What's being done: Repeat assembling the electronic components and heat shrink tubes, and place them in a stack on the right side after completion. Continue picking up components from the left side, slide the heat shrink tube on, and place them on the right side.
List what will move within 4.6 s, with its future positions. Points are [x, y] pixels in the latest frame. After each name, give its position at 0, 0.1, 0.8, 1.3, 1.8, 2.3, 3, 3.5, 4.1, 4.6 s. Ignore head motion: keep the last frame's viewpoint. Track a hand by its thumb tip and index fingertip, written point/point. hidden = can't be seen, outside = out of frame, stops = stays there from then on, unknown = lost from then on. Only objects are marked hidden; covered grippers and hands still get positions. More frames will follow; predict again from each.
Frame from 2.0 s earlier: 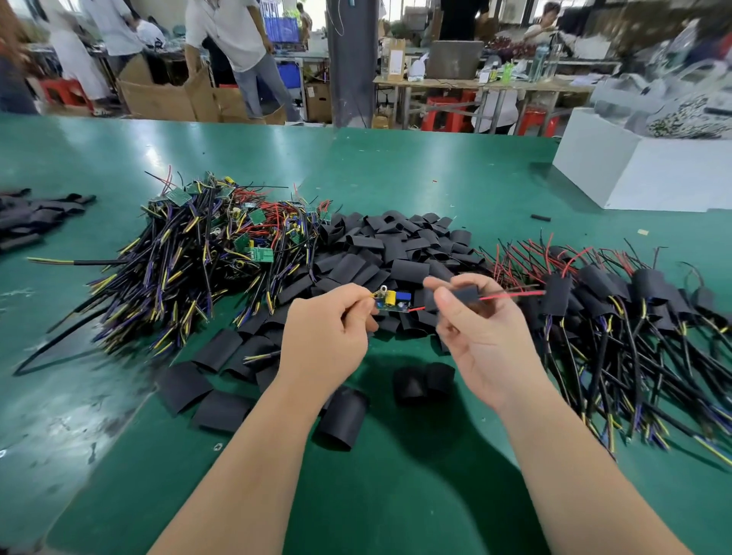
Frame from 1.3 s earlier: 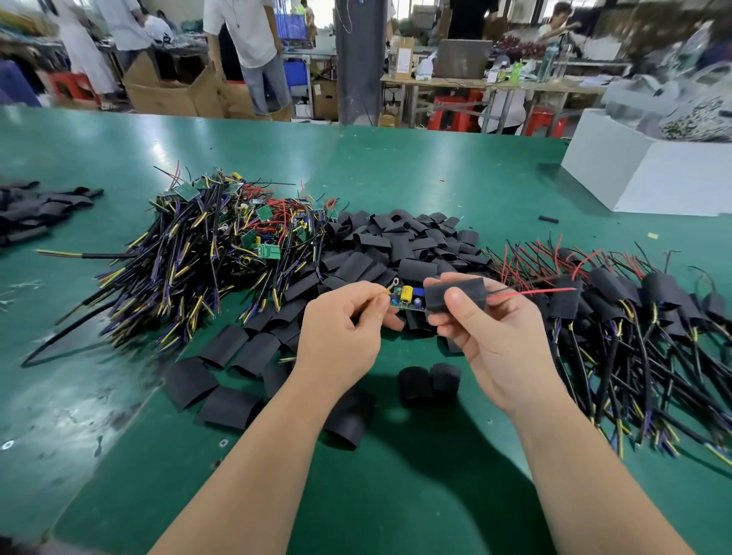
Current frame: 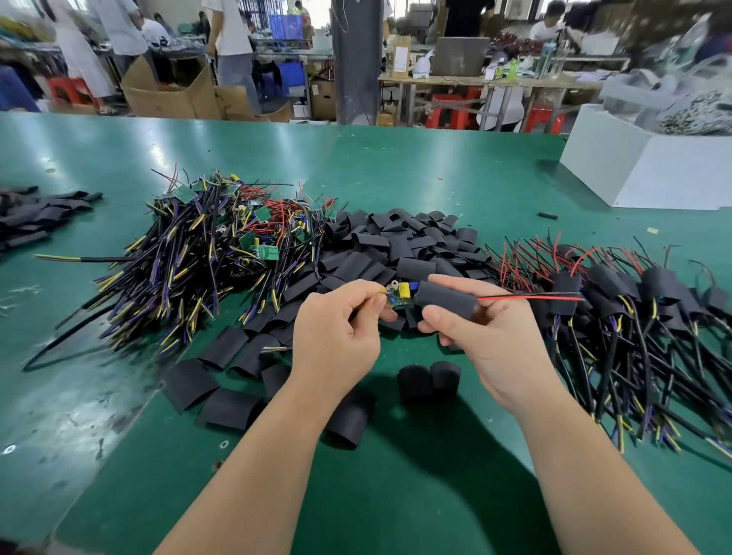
small circuit board with wires: [405, 293] [411, 298] [420, 310] [418, 313] [424, 318] [419, 322] [581, 248] hidden hidden hidden
black heat shrink tube: [446, 300] [454, 299] [453, 309] [437, 313] [442, 319] [422, 322] [583, 245] hidden hidden hidden
small circuit board with wires: hidden hidden hidden hidden hidden hidden hidden hidden [244, 275] [298, 284]
left hand: [376, 293]/[390, 297] [381, 297]/[395, 302] [389, 305]/[404, 320] [363, 315]/[376, 329] [388, 310]/[401, 322] [386, 317]/[397, 324] [277, 294]/[285, 280] [273, 290]/[277, 279] [276, 256]/[280, 241] [323, 279]/[334, 270]
right hand: [430, 316]/[429, 278] [432, 322]/[437, 273] [440, 323]/[430, 286] [419, 319]/[415, 294] [418, 337]/[419, 300] [404, 332]/[405, 287] [583, 256]/[601, 251] [533, 298]/[524, 277] [501, 306]/[492, 294] [472, 281]/[465, 267]

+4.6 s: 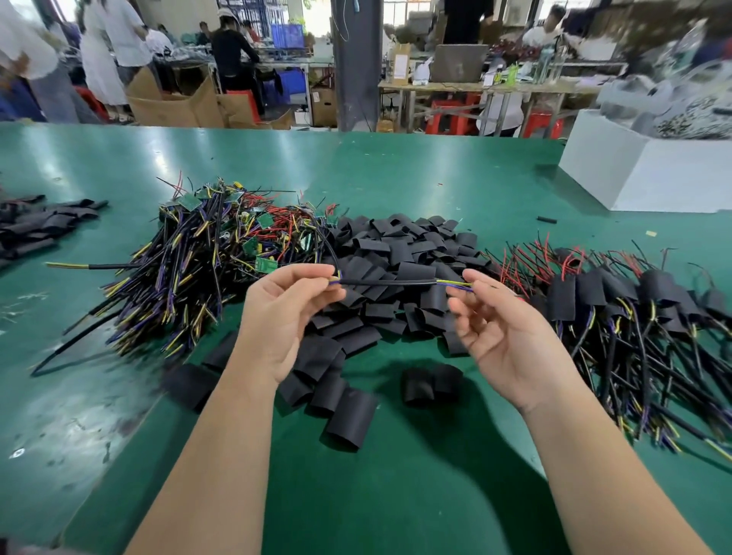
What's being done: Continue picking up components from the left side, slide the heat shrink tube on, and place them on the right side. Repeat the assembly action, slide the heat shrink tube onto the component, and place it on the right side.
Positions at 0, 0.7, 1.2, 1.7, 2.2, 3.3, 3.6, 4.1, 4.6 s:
small circuit board with wires: [300, 288] [399, 303] [385, 294] [379, 281] [402, 297] [409, 299] [412, 303] [411, 297] [403, 301]
black heat shrink tube: [351, 418] [351, 418] [392, 369] [493, 294] [524, 290] [529, 295] [523, 284] [456, 290] [437, 303]
left hand: [325, 284]/[335, 275] [368, 295]/[378, 289] [354, 289]/[360, 286] [344, 276]/[356, 272] [366, 285]/[378, 281] [372, 288]/[387, 282] [377, 291]/[391, 286] [380, 293]/[398, 294] [372, 294]/[382, 292]
right hand: [470, 285]/[463, 271] [373, 372]/[392, 344] [366, 379]/[380, 370] [499, 274]/[490, 278] [532, 273]/[514, 270] [540, 273]/[517, 272] [536, 267]/[517, 273] [450, 293]/[439, 270] [424, 318]/[428, 289]

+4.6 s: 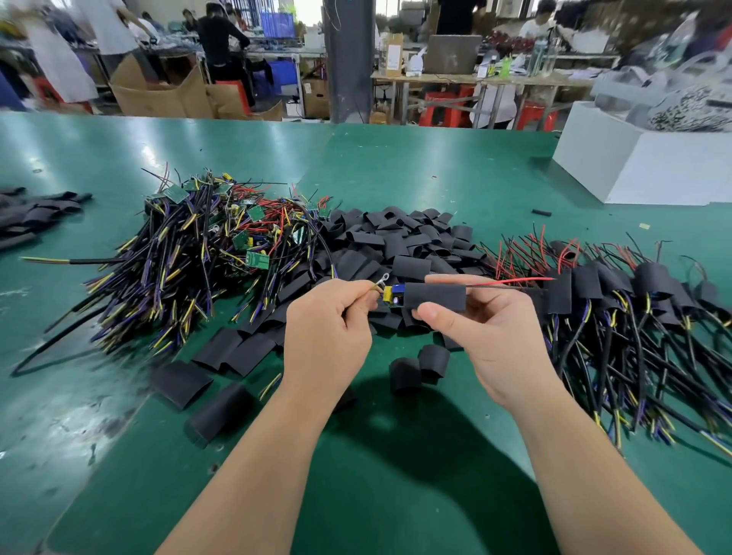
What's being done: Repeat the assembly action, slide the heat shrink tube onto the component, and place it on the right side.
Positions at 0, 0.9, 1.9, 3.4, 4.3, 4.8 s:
small circuit board with wires: [399, 295] [424, 305] [416, 312] hidden hidden hidden
black heat shrink tube: [435, 298] [430, 303] [418, 311] [575, 261] stops
small circuit board with wires: hidden hidden hidden [261, 245] [283, 293] [308, 278]
left hand: [367, 289]/[377, 287] [391, 298]/[394, 309] [390, 314]/[369, 297] [303, 266]/[316, 292] [288, 282]/[298, 301] [338, 252]/[353, 274]
right hand: [421, 313]/[425, 283] [412, 310]/[420, 301] [403, 316]/[420, 261] [483, 298]/[471, 284] [385, 324]/[367, 304] [381, 343]/[362, 316]

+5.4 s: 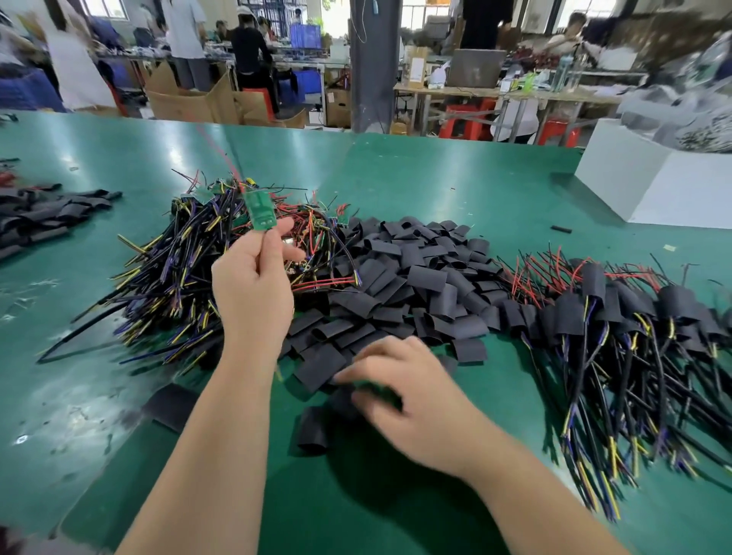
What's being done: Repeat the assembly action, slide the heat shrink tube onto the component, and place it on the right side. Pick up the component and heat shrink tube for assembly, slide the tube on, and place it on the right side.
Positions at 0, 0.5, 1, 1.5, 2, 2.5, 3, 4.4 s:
small circuit board with wires: [260, 209] [324, 254] [327, 264] [330, 269] [327, 268] [361, 277] [365, 283] [412, 292]
black heat shrink tube: hidden hidden hidden hidden hidden [519, 272] [532, 274] [457, 297]
left hand: [268, 232]/[295, 239] [305, 264]/[317, 274] [306, 273]/[307, 294] [303, 276]/[314, 286] [303, 276]/[313, 290] [326, 286]/[342, 270] [327, 292]/[347, 275] [379, 289]/[386, 286]
right hand: [356, 392]/[331, 379] [370, 402]/[348, 382] [344, 366]/[322, 356] [341, 377]/[318, 344] [324, 397]/[341, 367] [522, 282]/[519, 272] [552, 273]/[509, 270] [454, 298]/[470, 303]

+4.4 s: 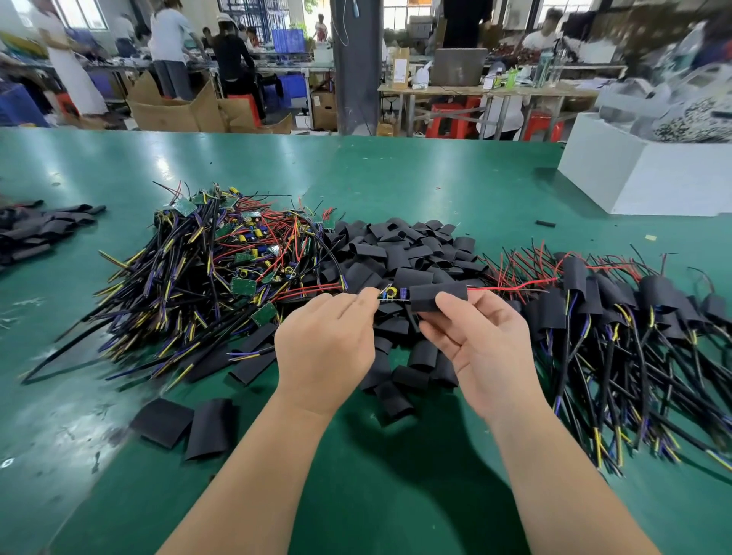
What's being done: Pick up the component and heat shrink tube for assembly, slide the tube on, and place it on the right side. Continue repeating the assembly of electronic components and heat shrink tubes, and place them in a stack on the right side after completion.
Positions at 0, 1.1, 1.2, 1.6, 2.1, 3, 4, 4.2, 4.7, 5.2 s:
small circuit board with wires: [395, 294] [424, 302] [423, 303] [419, 305] [439, 289] hidden hidden hidden hidden hidden
black heat shrink tube: [438, 298] [440, 302] [436, 303] [421, 305] [443, 287] [554, 279] hidden hidden hidden hidden
small circuit board with wires: hidden hidden hidden hidden hidden hidden [259, 286] [257, 277] [273, 286] [391, 288]
left hand: [362, 294]/[369, 290] [394, 304]/[399, 293] [391, 304]/[398, 295] [385, 304]/[375, 289] [398, 306]/[403, 307] [279, 311]/[266, 285] [259, 293]/[239, 274] [253, 282]/[249, 261] [289, 300]/[279, 293] [349, 287]/[364, 275]
right hand: [435, 298]/[450, 303] [441, 294]/[431, 290] [438, 296]/[429, 295] [413, 313]/[418, 290] [435, 295]/[444, 273] [448, 324]/[434, 317] [456, 327]/[440, 321] [454, 325]/[439, 318] [451, 325]/[437, 318] [404, 318]/[392, 312]

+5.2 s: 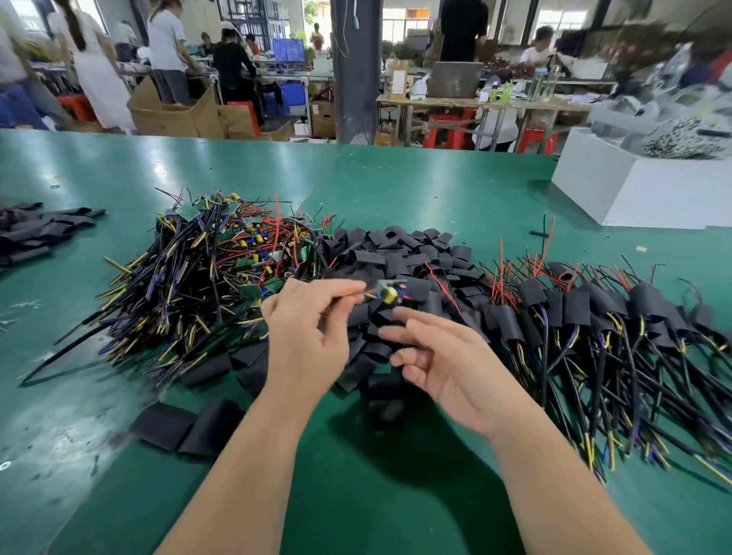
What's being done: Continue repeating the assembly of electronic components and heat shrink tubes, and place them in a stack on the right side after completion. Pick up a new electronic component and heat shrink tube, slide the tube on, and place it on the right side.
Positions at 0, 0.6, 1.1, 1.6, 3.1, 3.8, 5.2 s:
small circuit board with wires: [391, 294] [416, 319] [409, 310] [420, 322] [368, 299] [359, 288] [354, 291]
black heat shrink tube: [413, 288] [413, 288] [413, 288] [413, 288] [403, 288] [473, 284] [495, 273]
left hand: [350, 292]/[365, 281] [399, 324]/[392, 322] [378, 314]/[389, 336] [394, 332]/[402, 318] [340, 304]/[348, 312] [332, 293]/[347, 299] [334, 297]/[348, 306]
right hand: [403, 323]/[391, 317] [424, 306]/[432, 321] [422, 312]/[417, 302] [426, 308]/[436, 323] [396, 300]/[397, 279] [487, 279]/[484, 284] [511, 269]/[477, 257]

